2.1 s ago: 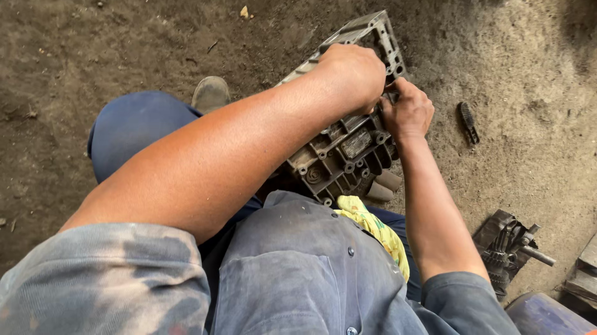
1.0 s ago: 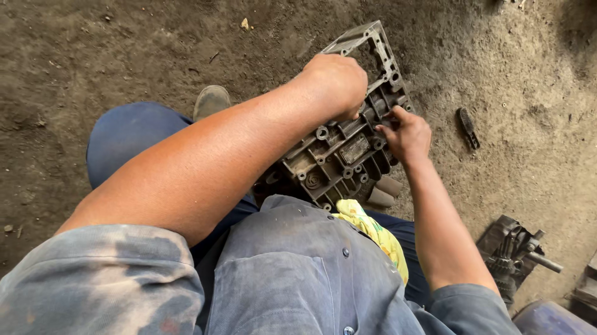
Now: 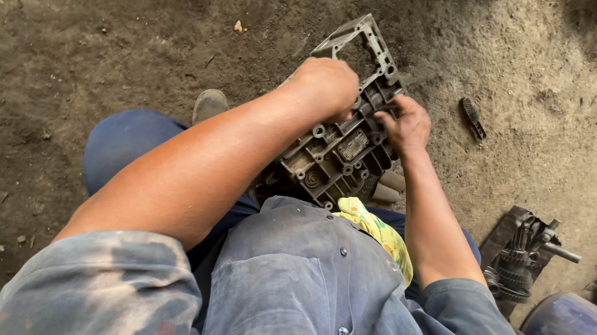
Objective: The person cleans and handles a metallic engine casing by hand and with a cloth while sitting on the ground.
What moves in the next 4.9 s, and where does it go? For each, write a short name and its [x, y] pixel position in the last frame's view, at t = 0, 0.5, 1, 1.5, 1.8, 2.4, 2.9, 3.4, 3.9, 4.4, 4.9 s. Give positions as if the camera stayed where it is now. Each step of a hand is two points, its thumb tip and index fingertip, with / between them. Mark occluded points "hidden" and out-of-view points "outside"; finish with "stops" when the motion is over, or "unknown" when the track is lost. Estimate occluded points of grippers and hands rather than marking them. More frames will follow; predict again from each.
gray ribbed metal engine casing: [340, 123] [342, 118] [352, 120] [339, 125] [343, 128] [347, 129] [344, 130] [343, 132] [342, 131] [345, 129] [338, 124]
thin silver metal ring piece: hidden hidden hidden hidden hidden [380, 117] [381, 114] [381, 113] [375, 105] [380, 108] [381, 110]
left hand: [344, 123]/[325, 106] [325, 123]/[314, 95] [319, 121]/[313, 88] [276, 124]/[264, 64] [279, 126]/[264, 88] [279, 127]/[269, 88] [275, 129]/[264, 91] stops
right hand: [375, 113]/[389, 104] [370, 114]/[384, 112] [368, 116]/[383, 112] [367, 112]/[383, 110] [369, 112]/[384, 111] [374, 121]/[381, 120] [371, 113]/[386, 122] [369, 111]/[383, 119] [362, 106]/[381, 117] [367, 108]/[389, 112] [369, 111]/[389, 115]

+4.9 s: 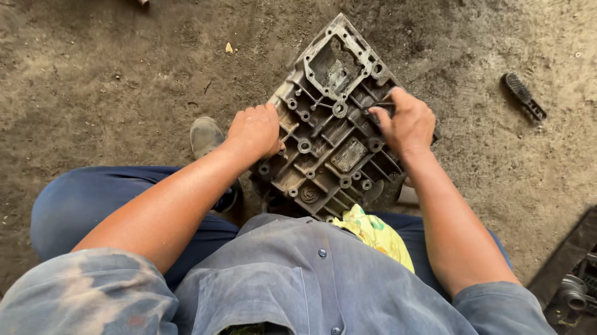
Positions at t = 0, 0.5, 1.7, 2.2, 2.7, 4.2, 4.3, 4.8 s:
gray ribbed metal engine casing: [338, 128] [338, 126] [333, 128] [335, 126] [333, 131] [342, 105] [342, 103] [388, 90]
yellow patterned cloth: [375, 234] [375, 234] [375, 234] [375, 234] [375, 234] [333, 209] [338, 206] [454, 181]
thin silver metal ring piece: [381, 106] [383, 107] [367, 104] [372, 104] [379, 121] [362, 175] [369, 174] [476, 159]
left hand: [281, 145]/[264, 116] [282, 145]/[264, 115] [277, 139]/[267, 115] [280, 140]/[269, 115] [279, 124]/[275, 117] [262, 149]/[275, 157] [263, 147]/[278, 152] [325, 118]/[338, 123]
right hand: [368, 109]/[391, 108] [367, 112]/[384, 105] [354, 111]/[370, 92] [358, 111]/[373, 95] [367, 129]/[380, 108] [353, 183]/[354, 186] [363, 176]/[362, 178] [466, 158]/[459, 155]

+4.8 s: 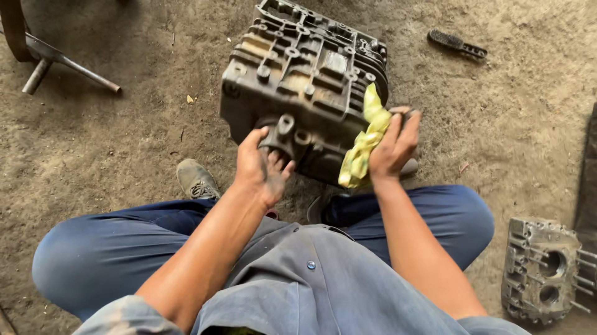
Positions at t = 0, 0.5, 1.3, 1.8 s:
gray ribbed metal engine casing: [306, 88] [323, 46] [350, 18] [330, 38]
yellow patterned cloth: [366, 138] [401, 46] [436, 22] [403, 46]
thin silver metal ring piece: [407, 114] outside outside outside
left hand: [264, 131]/[285, 131] [277, 43]/[273, 28] [305, 27]/outside outside
right hand: [398, 116]/[392, 116] [431, 9]/[428, 12] outside [430, 22]/[431, 22]

